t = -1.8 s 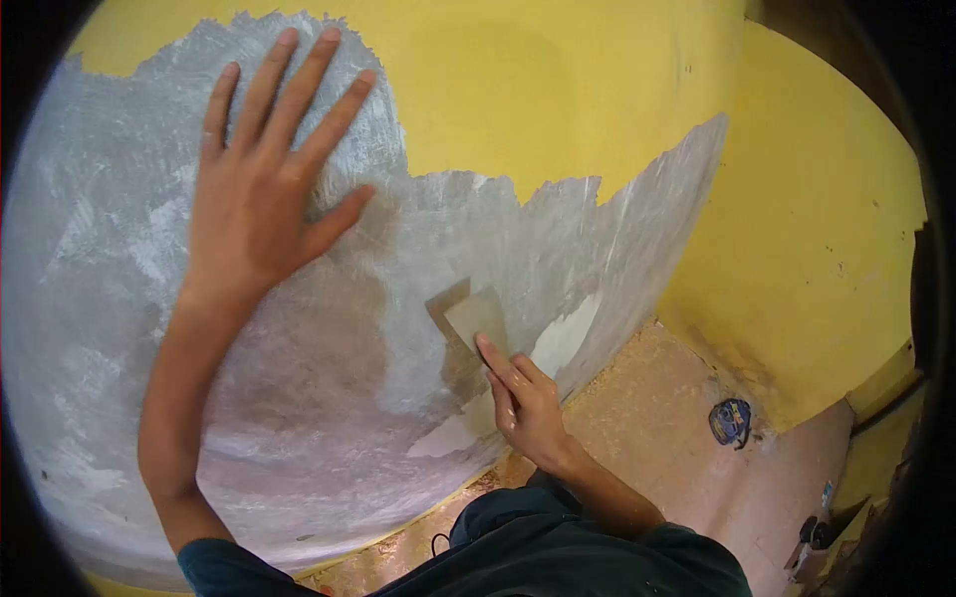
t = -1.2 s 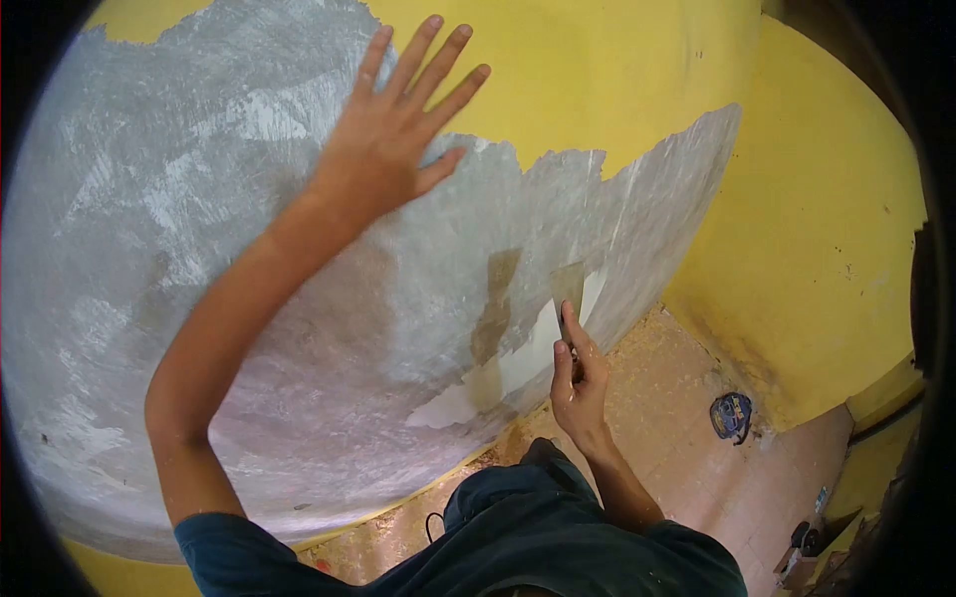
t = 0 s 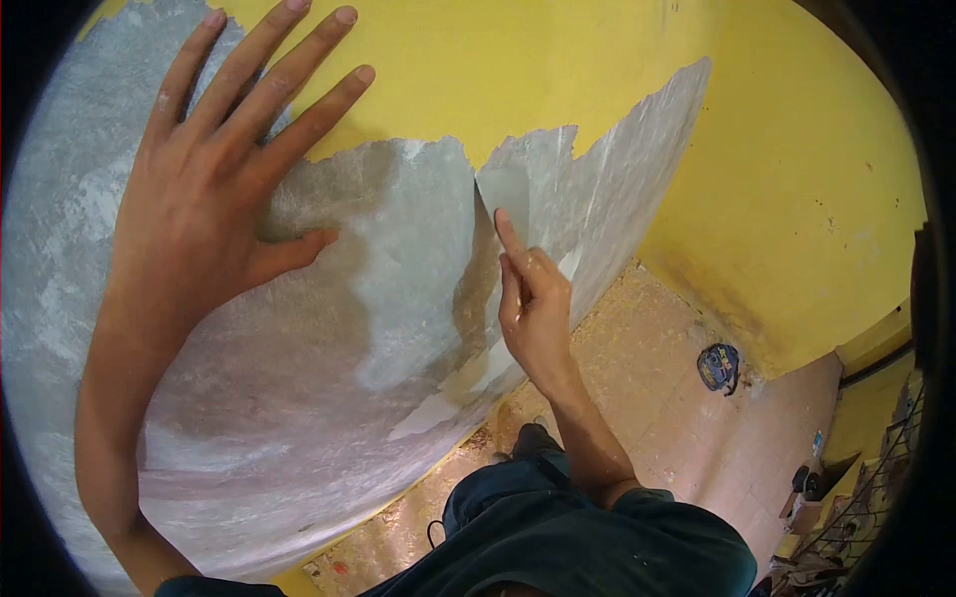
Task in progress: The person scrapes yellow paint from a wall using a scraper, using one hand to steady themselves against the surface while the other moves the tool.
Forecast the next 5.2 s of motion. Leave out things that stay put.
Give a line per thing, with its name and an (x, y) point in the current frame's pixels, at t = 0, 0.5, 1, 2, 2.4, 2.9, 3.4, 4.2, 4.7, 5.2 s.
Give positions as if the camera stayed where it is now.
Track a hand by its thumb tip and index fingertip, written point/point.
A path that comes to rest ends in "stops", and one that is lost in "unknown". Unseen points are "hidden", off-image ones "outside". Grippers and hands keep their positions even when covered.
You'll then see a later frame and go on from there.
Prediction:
metal paint scraper: (506, 209) (504, 218) (508, 217) (520, 188) (507, 211) (510, 206) (513, 206) (523, 185) (510, 211) (520, 181)
left hand: (294, 239)/(363, 83) (273, 242)/(344, 97) (283, 258)/(334, 95) (259, 268)/(301, 95) (244, 253)/(289, 89) (249, 251)/(289, 93) (249, 255)/(289, 94) (249, 250)/(289, 94) (253, 253)/(292, 94) (256, 250)/(293, 97)
right hand: (508, 265)/(499, 213) (507, 267)/(499, 216) (511, 271)/(503, 215) (520, 250)/(510, 194) (507, 267)/(499, 213) (508, 267)/(501, 214) (511, 259)/(508, 204) (518, 248)/(513, 193) (512, 259)/(506, 206) (517, 247)/(511, 191)

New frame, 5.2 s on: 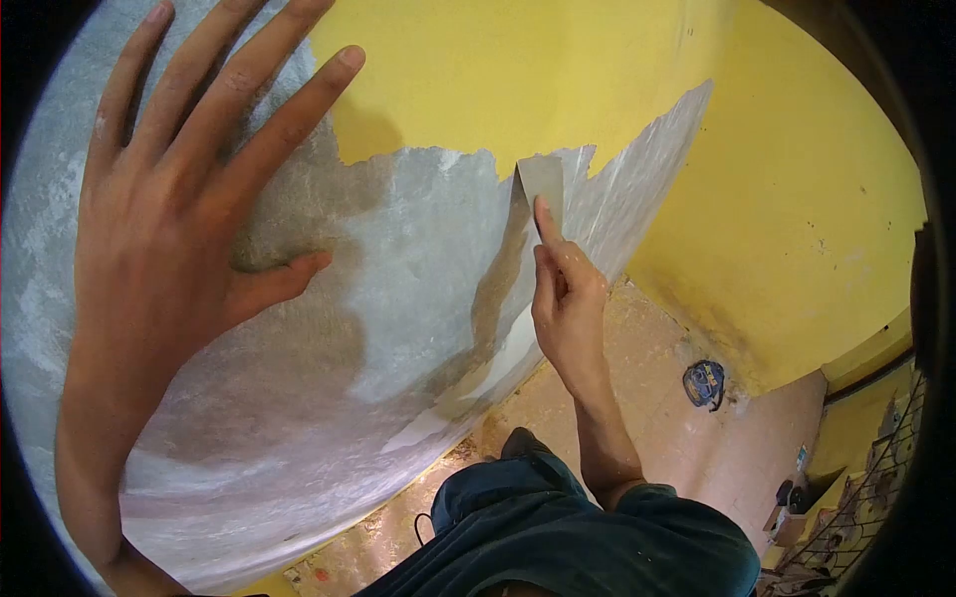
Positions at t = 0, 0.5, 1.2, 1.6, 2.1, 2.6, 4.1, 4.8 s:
metal paint scraper: (545, 200) (531, 227) (530, 224) (536, 209) (525, 233) (531, 208) (524, 217) (527, 209)
right hand: (537, 266)/(537, 210) (529, 278)/(527, 225) (525, 277)/(523, 222) (528, 275)/(524, 220) (525, 287)/(522, 230) (523, 277)/(520, 219) (524, 274)/(520, 216) (524, 266)/(519, 206)

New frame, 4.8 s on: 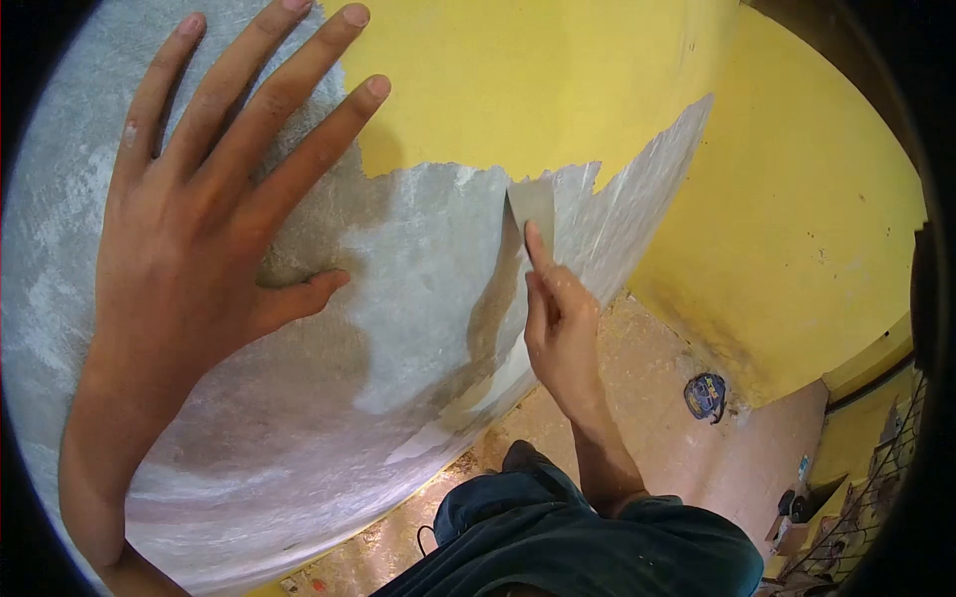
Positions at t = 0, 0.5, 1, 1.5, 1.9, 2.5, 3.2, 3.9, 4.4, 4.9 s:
metal paint scraper: (536, 224) (544, 199) (538, 235) (546, 219) (538, 243) (536, 241) (532, 242) (508, 272) (579, 293) (553, 244)
right hand: (532, 280)/(529, 221) (539, 272)/(537, 212) (536, 286)/(533, 231) (537, 284)/(537, 227) (537, 292)/(534, 237) (535, 293)/(533, 235) (528, 298)/(526, 242) (507, 324)/(507, 271) (566, 330)/(573, 291) (547, 286)/(548, 241)

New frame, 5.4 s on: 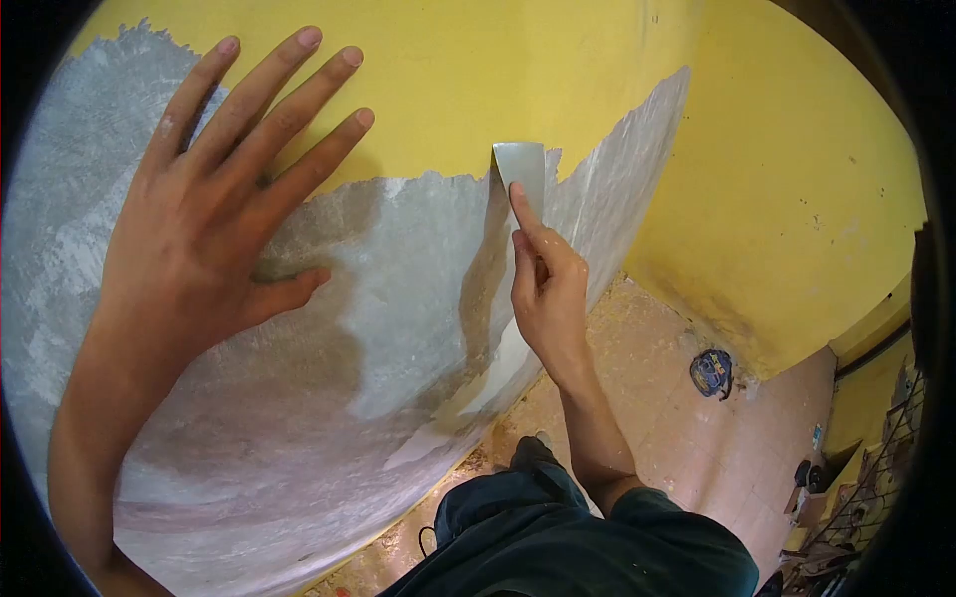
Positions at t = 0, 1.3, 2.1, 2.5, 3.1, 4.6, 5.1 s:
metal paint scraper: (524, 187) (517, 189) (501, 229) (506, 208) (491, 251) (506, 201) (502, 216)
left hand: (285, 280)/(370, 127) (290, 294)/(365, 144) (291, 293)/(361, 144) (298, 292)/(365, 146) (299, 295)/(364, 150) (303, 295)/(364, 154) unknown
right hand: (520, 251)/(513, 194) (516, 256)/(509, 198) (504, 284)/(494, 227) (505, 277)/(496, 219) (497, 296)/(487, 245) (511, 263)/(499, 209) (511, 268)/(497, 210)

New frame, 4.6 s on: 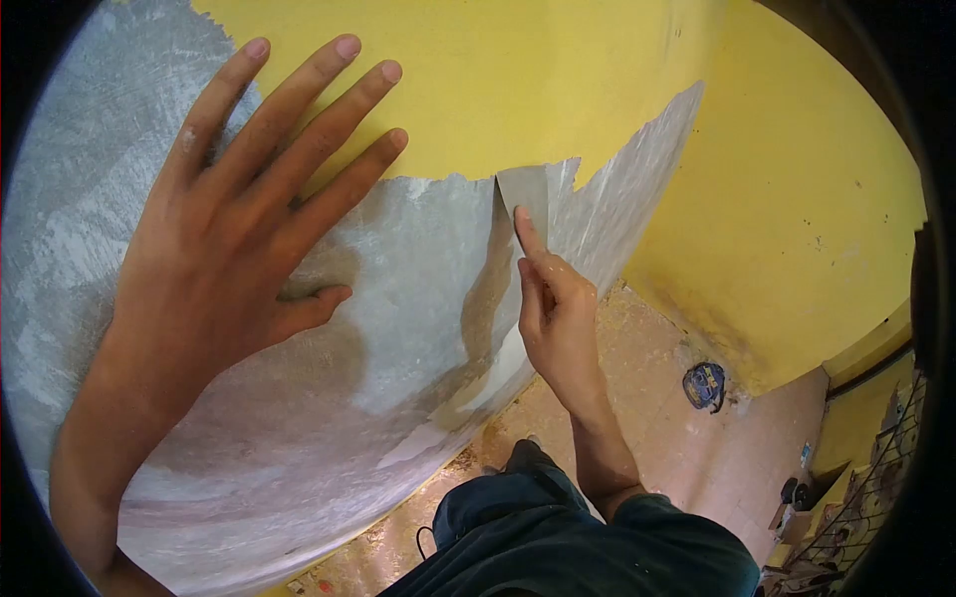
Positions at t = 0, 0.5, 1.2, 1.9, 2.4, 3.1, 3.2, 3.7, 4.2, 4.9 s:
metal paint scraper: (527, 209) (523, 223) (525, 215) (528, 196) (514, 228) (514, 220) (518, 210) (503, 240) (509, 221) (500, 222)
right hand: (528, 271)/(521, 216) (527, 277)/(518, 217) (521, 284)/(514, 223) (519, 271)/(516, 207) (513, 287)/(509, 224) (513, 291)/(506, 227) (514, 288)/(508, 222) (506, 300)/(497, 235) (515, 290)/(503, 230) (506, 286)/(493, 220)

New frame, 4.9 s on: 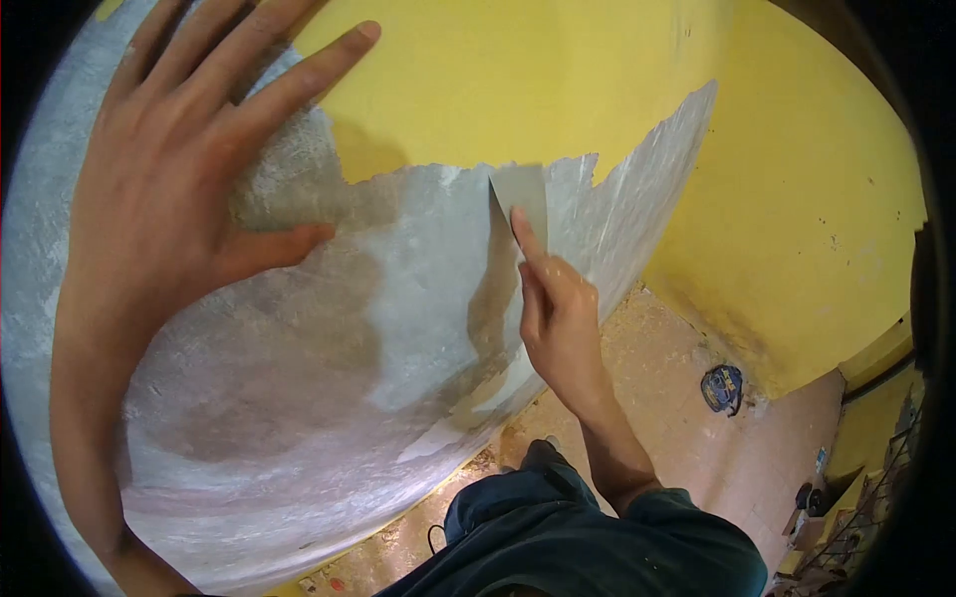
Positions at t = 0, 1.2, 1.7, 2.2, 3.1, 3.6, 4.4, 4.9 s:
metal paint scraper: (524, 210) (533, 195) (531, 225) (540, 196) (540, 192) (539, 196) (533, 192) (523, 218)
right hand: (530, 272)/(518, 208) (535, 265)/(522, 205) (539, 281)/(525, 222) (542, 264)/(530, 203) (540, 260)/(530, 194) (543, 260)/(532, 193) (535, 261)/(523, 196) (530, 270)/(517, 205)

